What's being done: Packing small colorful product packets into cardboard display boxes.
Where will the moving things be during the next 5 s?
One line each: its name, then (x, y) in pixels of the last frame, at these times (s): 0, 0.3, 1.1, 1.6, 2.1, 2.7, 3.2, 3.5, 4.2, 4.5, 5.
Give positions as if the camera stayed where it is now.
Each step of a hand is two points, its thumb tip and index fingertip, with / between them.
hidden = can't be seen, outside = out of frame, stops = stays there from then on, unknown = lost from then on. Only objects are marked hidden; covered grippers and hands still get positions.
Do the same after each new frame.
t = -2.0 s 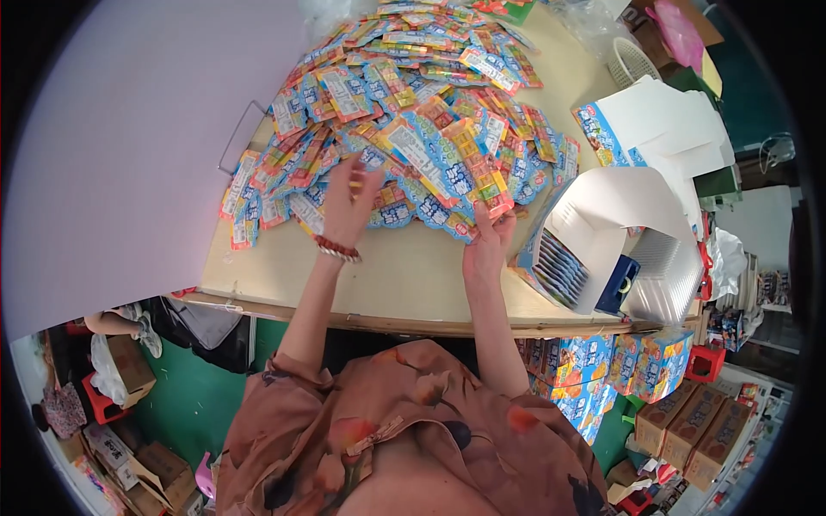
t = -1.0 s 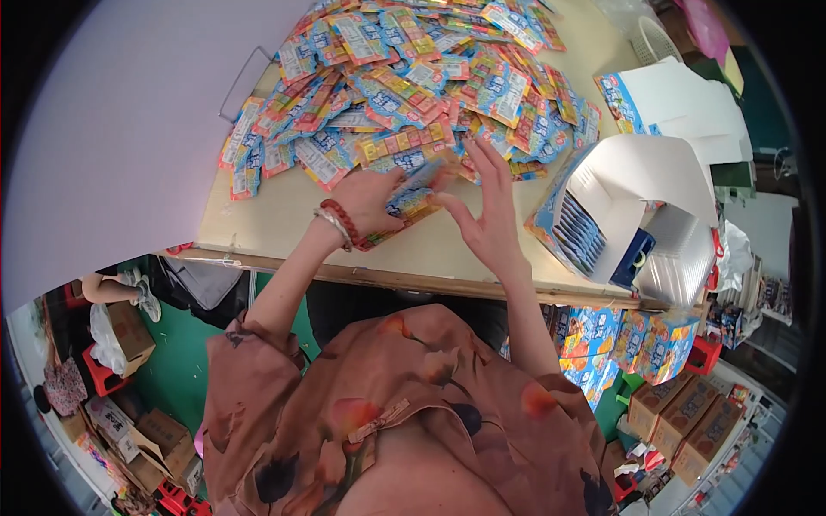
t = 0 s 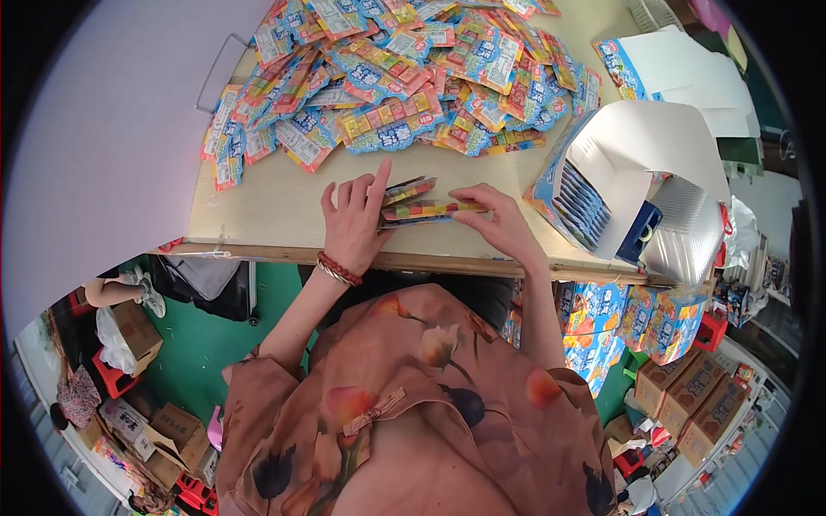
stack of colorful candy packets: (419, 206) (426, 215) (411, 193) (399, 185) (396, 199) (397, 201) (403, 198) (400, 205) (399, 212) (394, 213) (394, 198)
colorful candy packet: (391, 121) (391, 121) (391, 121) (391, 121) (391, 121) (391, 121) (391, 121) (391, 121) (411, 133) (367, 163) (397, 180)
left hand: (392, 225)/(385, 160) (378, 235)/(372, 170) (380, 210)/(383, 164) (372, 203)/(364, 143) (382, 219)/(372, 164) (381, 217)/(369, 156) (377, 222)/(375, 162) (370, 220)/(377, 183) (363, 227)/(380, 192) (372, 226)/(347, 166) (372, 216)/(367, 179)
right hand: (460, 214)/(456, 193) (473, 197)/(469, 189) (461, 163)/(448, 164) (454, 185)/(438, 151) (429, 199)/(430, 165) (437, 200)/(435, 171) (435, 210)/(446, 165) (445, 192)/(434, 172) (440, 134)/(449, 119) (378, 154)/(371, 137) (396, 79)/(410, 54)

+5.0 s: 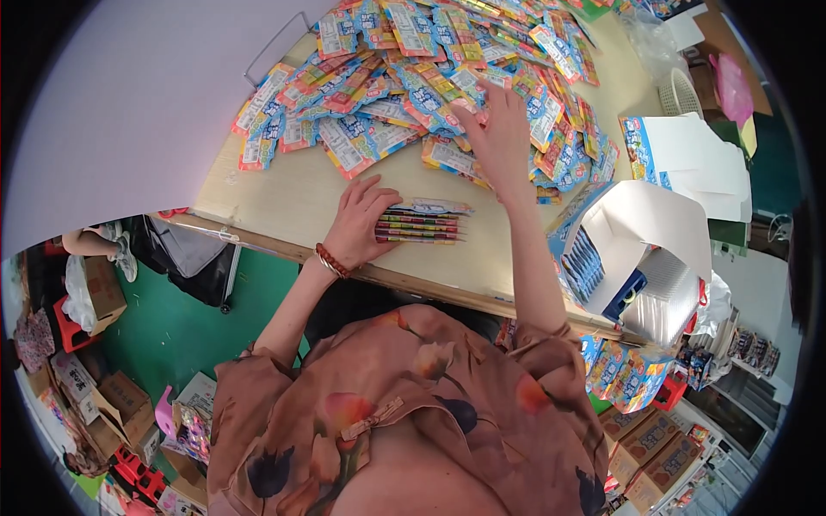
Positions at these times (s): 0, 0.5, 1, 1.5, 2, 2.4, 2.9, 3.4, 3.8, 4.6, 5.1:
stack of colorful candy packets: (419, 223) (420, 222) (414, 222) (413, 226) (414, 233) (413, 235) (414, 237) (418, 235) (412, 227) (416, 248) (425, 240)
colorful candy packet: (436, 98) (430, 124) (408, 123) (418, 168) (416, 191) (415, 192) (419, 216) hidden hidden hidden hidden
colorful candy packet: hidden hidden hidden (452, 115) (452, 115) (452, 115) (452, 115) (452, 115) (452, 115) (455, 154) (455, 205)
colorful candy packet: hidden hidden hidden hidden hidden hidden (421, 177) (422, 176) (458, 183) stops
left hand: (392, 235)/(400, 199) (395, 236)/(399, 202) (393, 240)/(393, 204) (391, 242)/(382, 202) (393, 245)/(374, 162) (391, 247)/(376, 164) (382, 252)/(383, 184) (385, 249)/(400, 191) (387, 244)/(391, 181) (388, 267)/(401, 217) (393, 265)/(403, 183)
right hand: (456, 113)/(474, 93) (446, 151)/(463, 114) (433, 139)/(423, 95) (440, 158)/(446, 141) (441, 198)/(437, 170) (435, 201)/(436, 171) (438, 190)/(438, 172) (448, 205)/(426, 164) (437, 213)/(426, 199) (460, 173)/(468, 145) (487, 215)/(488, 207)

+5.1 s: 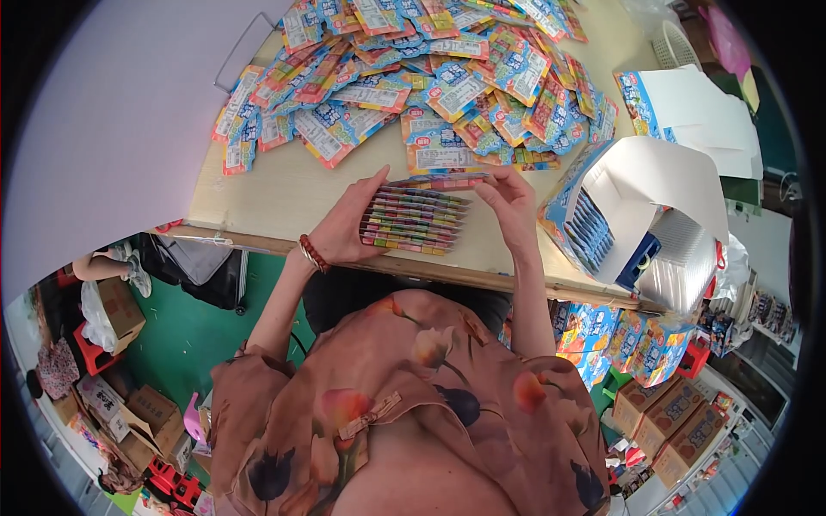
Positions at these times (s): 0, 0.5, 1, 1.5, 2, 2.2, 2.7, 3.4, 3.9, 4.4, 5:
stack of colorful candy packets: (414, 221) (412, 223) (407, 225) (409, 228) (419, 223) (429, 214) (430, 212) (593, 223) (629, 203) (613, 192) (607, 186)
colorful candy packet: (439, 156) (437, 158) (451, 172) (445, 180) hidden hidden hidden hidden hidden hidden hidden
left hand: (386, 250)/(383, 165) (385, 247)/(388, 181) (383, 249)/(389, 189) (384, 252)/(388, 183) (391, 250)/(372, 160) (400, 244)/(381, 157) (395, 244)/(393, 158) (532, 202)/(592, 179) (589, 182)/(635, 167) (562, 173)/(614, 160) (572, 172)/(603, 160)
right hand: (476, 186)/(476, 178) (448, 163)/(442, 143) (427, 172)/(443, 157) (487, 173)/(474, 151) (477, 229)/(474, 188) (474, 229)/(482, 179) (446, 250)/(470, 184) (568, 247)/(628, 213) (603, 224)/(663, 208) (597, 210)/(631, 179) (594, 197)/(616, 168)

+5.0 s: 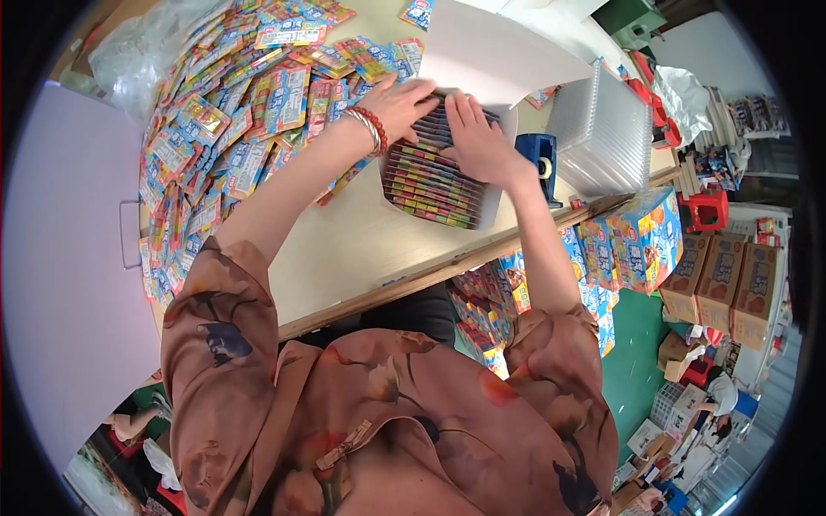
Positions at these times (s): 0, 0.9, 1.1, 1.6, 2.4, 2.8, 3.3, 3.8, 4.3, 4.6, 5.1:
stack of colorful candy packets: (441, 129) (402, 187) stops
blue and white cardboard display box: (445, 161) (384, 205) (372, 216) (385, 215) (389, 212) (363, 220) (376, 206) (390, 199) (417, 185) stops
left hand: (411, 140)/(435, 103) (329, 175)/(333, 167) (329, 186)/(327, 165) (321, 204)/(338, 170) (325, 229)/(337, 196) (355, 267)/(352, 228) (382, 287)/(392, 256) (381, 279)/(388, 254) (376, 151)/(366, 122) (395, 111)/(397, 98) (396, 100)/(398, 89)
right hand: (446, 146)/(452, 100) (425, 230)/(427, 218) (405, 155)/(390, 139) (412, 150)/(408, 146) (414, 132)/(416, 123) (437, 255)/(435, 239) (420, 233)/(428, 202) (429, 210)/(477, 193) (469, 127)/(475, 144) (474, 127)/(480, 143) (482, 128)/(476, 135)

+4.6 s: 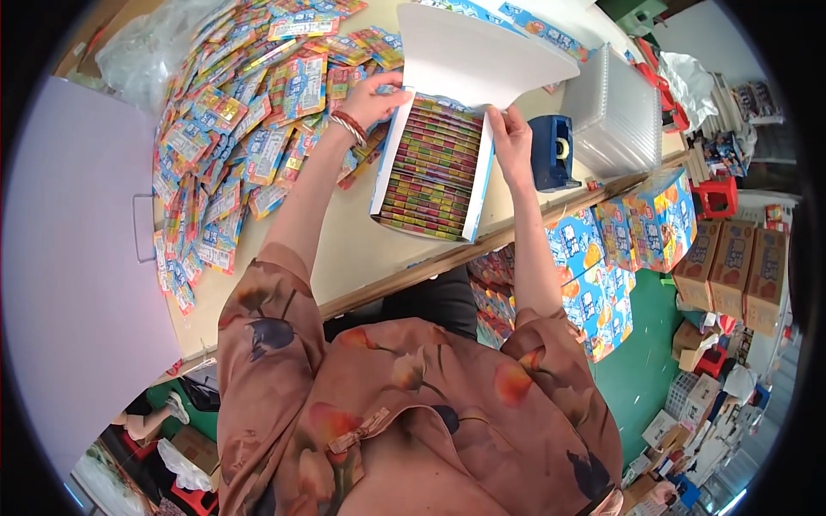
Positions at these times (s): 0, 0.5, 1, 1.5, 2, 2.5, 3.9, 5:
blue and white cardboard display box: (434, 168) (435, 172) (434, 173) (438, 169) (439, 171) (438, 171) (452, 155) (463, 143)
left hand: (413, 96)/(413, 85) (413, 85)/(414, 75) (407, 92)/(419, 87) (393, 212)/(401, 162) (384, 219)/(385, 188) (379, 227)/(380, 206) (423, 208)/(450, 202) (454, 204)/(473, 191)
right hand: (490, 110)/(496, 126) (498, 111)/(493, 118) (501, 121)/(487, 109) (462, 240)/(477, 179) (475, 234)/(478, 191) (468, 242)/(463, 220) (575, 161)/(570, 167) (500, 214)/(493, 217)

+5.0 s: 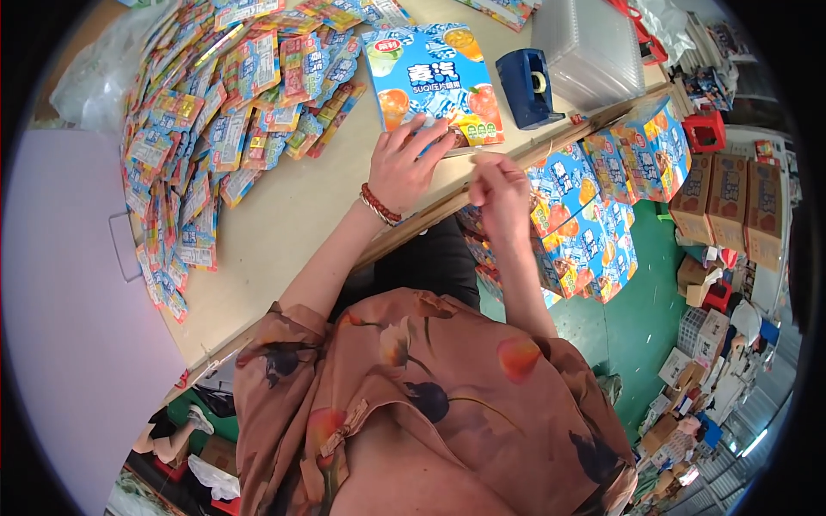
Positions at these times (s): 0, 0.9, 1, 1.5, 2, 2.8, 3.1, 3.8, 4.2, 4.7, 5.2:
blue and white cardboard display box: (432, 88) (434, 88) (435, 89) (427, 89) (600, 216) (545, 296) (545, 297) (557, 315) stops
left hand: (433, 153)/(451, 136) (456, 155)/(459, 139) (455, 153)/(461, 137) (396, 128)/(356, 93) (514, 306)/(550, 243) (483, 250)/(503, 229) (502, 273)/(534, 250) (506, 404)/(568, 399) (367, 277)/(385, 254) (394, 261)/(412, 242) (387, 260)/(403, 240)
right hand: (484, 156)/(476, 160) (475, 174)/(470, 163) (501, 177)/(496, 166) (472, 79)/(465, 86) (612, 269)/(608, 233) (552, 313)/(553, 309) (592, 330)/(594, 329) (597, 67)/(605, 52) (608, 66)/(606, 62) (612, 70)/(610, 66) (614, 70)/(615, 63)

